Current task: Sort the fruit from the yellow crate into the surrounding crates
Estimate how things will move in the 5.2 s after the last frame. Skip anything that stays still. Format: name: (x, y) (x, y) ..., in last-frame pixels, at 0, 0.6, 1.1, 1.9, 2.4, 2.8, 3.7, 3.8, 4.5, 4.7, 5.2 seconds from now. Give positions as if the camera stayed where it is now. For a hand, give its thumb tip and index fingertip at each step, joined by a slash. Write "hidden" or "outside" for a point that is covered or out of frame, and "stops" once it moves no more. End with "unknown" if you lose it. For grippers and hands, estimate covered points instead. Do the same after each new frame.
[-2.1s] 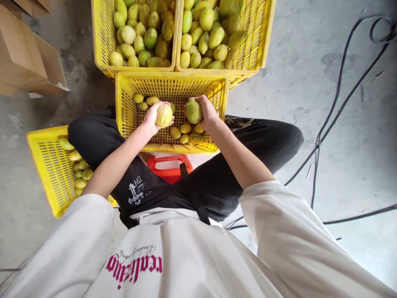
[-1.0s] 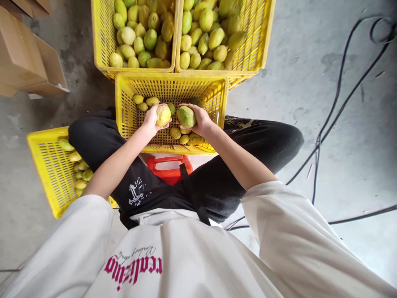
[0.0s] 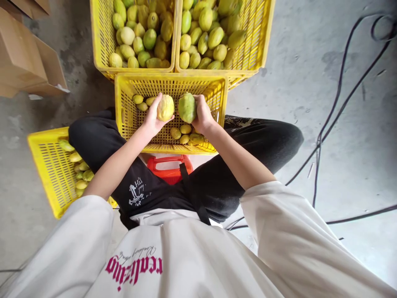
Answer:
large green mango: (187, 108) (185, 113) (181, 120) hidden hidden hidden hidden hidden hidden hidden hidden
bright yellow mango: (138, 99) (138, 99) (138, 99) (138, 99) (142, 95) (139, 97) (142, 100) (146, 112) (146, 108) (145, 107) (141, 104)
yellow-green mango: (142, 106) (142, 106) (142, 106) (142, 106) (142, 106) (147, 105) (164, 99) (175, 100) (188, 107) (190, 109) (197, 105)
left hand: (164, 91)/(166, 97) (167, 92)/(170, 100) (164, 86)/(167, 96) (152, 128)/(151, 128) (155, 98)/(148, 98) (154, 102)/(149, 104) (154, 92)/(147, 101) (154, 100)/(151, 108) (146, 79)/(149, 95) (143, 77)/(148, 94) (142, 67)/(146, 89)
right hand: (186, 82)/(179, 97) (182, 91)/(179, 103) (178, 104)/(174, 111) (186, 117)/(184, 119) (162, 110)/(162, 113) (142, 117)/(141, 112) (154, 101)/(161, 95) (158, 96)/(168, 94) unknown

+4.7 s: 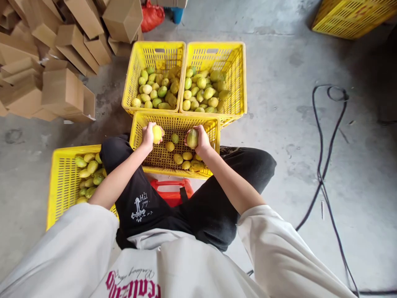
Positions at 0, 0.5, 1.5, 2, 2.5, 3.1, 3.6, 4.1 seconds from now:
left hand: (157, 114)/(160, 125) (158, 108)/(158, 121) (158, 112)/(160, 124) (161, 112)/(162, 125) (163, 115)/(159, 126) (163, 113)/(160, 127) (165, 117)/(161, 129) unknown
right hand: (189, 120)/(189, 131) (194, 112)/(195, 127) (196, 122)/(198, 127) (194, 121)/(194, 129) (192, 126)/(193, 131) (195, 120)/(197, 128) unknown

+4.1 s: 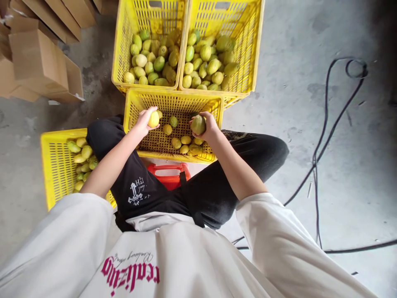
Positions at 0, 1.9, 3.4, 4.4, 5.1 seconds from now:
bright yellow mango: hidden hidden (148, 116) (154, 120) (155, 120)
right hand: (195, 108)/(194, 114) (194, 97)/(190, 110) (189, 95)/(193, 108) (188, 101)/(193, 111) (188, 100)/(190, 111)

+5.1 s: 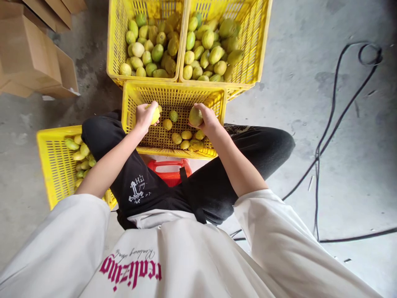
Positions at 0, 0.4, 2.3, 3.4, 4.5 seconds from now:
left hand: (164, 96)/(155, 106) (159, 88)/(150, 102) (162, 97)/(152, 106) (166, 93)/(153, 105) (161, 84)/(156, 101)
right hand: (188, 93)/(190, 105) (186, 96)/(190, 106) (186, 95)/(192, 104) (192, 90)/(192, 102) (193, 85)/(192, 101)

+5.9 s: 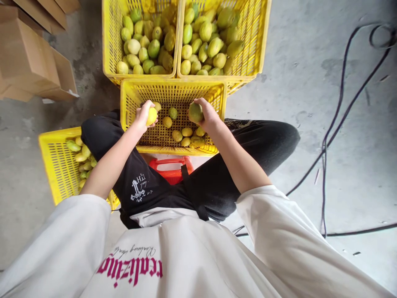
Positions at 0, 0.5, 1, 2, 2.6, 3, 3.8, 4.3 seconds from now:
left hand: (162, 92)/(157, 104) (156, 81)/(156, 101) unknown

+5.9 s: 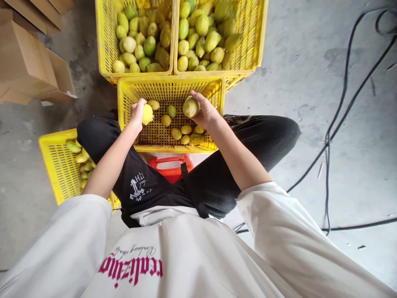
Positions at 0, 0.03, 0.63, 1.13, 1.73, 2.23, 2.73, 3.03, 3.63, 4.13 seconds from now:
left hand: (155, 81)/(148, 99) (155, 83)/(149, 100) (155, 97)/(146, 106) (158, 89)/(150, 102) (162, 93)/(151, 102) (154, 82)/(147, 100) (167, 91)/(156, 102) (164, 91)/(156, 102) (162, 91)/(154, 103) (156, 93)/(155, 105)
right hand: (188, 79)/(190, 95) (187, 80)/(189, 95) (183, 82)/(189, 96) (183, 83)/(191, 96) (184, 82)/(192, 99) (185, 89)/(191, 97) (185, 85)/(189, 97) (187, 83)/(190, 95) (187, 82)/(191, 96) (190, 81)/(190, 96)

